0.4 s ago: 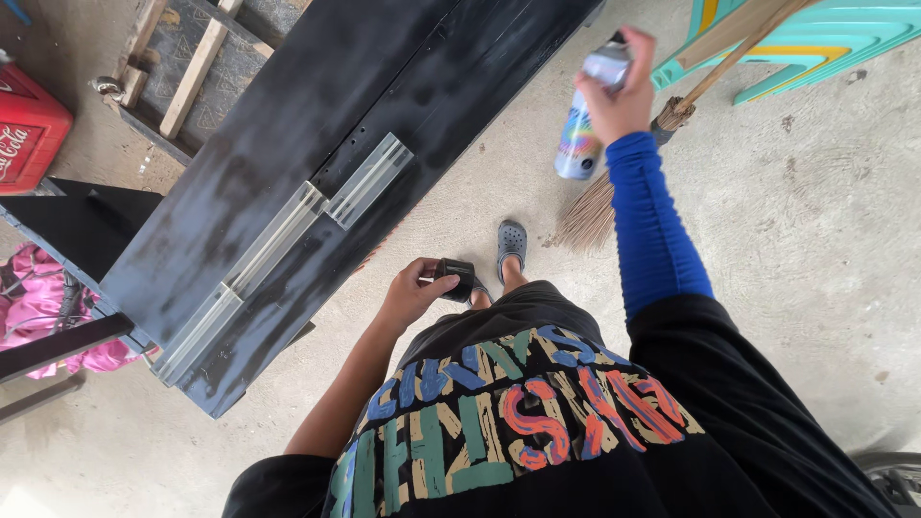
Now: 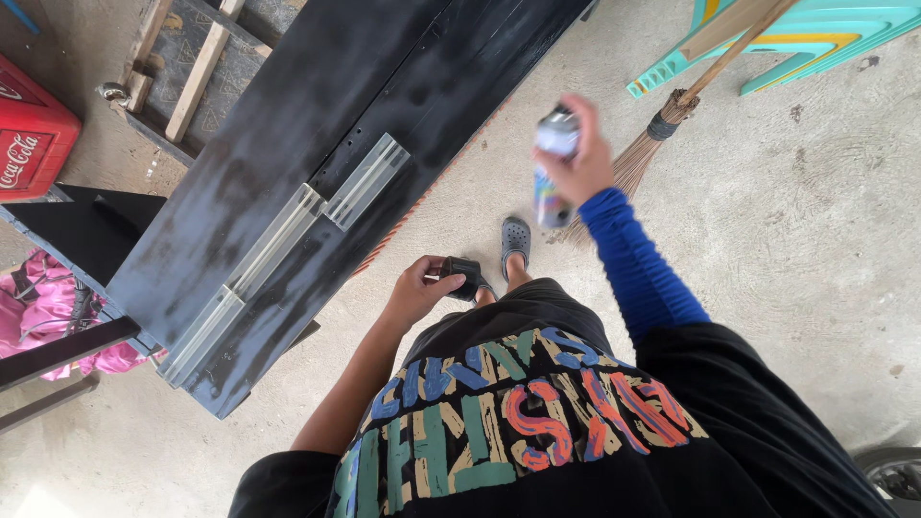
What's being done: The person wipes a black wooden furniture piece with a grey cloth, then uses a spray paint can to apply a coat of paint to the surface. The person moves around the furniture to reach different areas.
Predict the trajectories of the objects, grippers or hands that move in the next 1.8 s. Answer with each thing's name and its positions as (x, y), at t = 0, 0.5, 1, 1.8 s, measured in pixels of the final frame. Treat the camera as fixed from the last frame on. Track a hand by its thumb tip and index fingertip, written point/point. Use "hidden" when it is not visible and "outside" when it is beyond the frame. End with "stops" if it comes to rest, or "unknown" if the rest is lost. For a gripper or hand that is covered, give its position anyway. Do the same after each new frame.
spray paint can: (555, 165) (611, 93) (513, 163) (513, 150)
right hand: (534, 152)/(562, 100) (598, 62)/(639, 10) (486, 149)/(495, 90) (481, 136)/(484, 69)

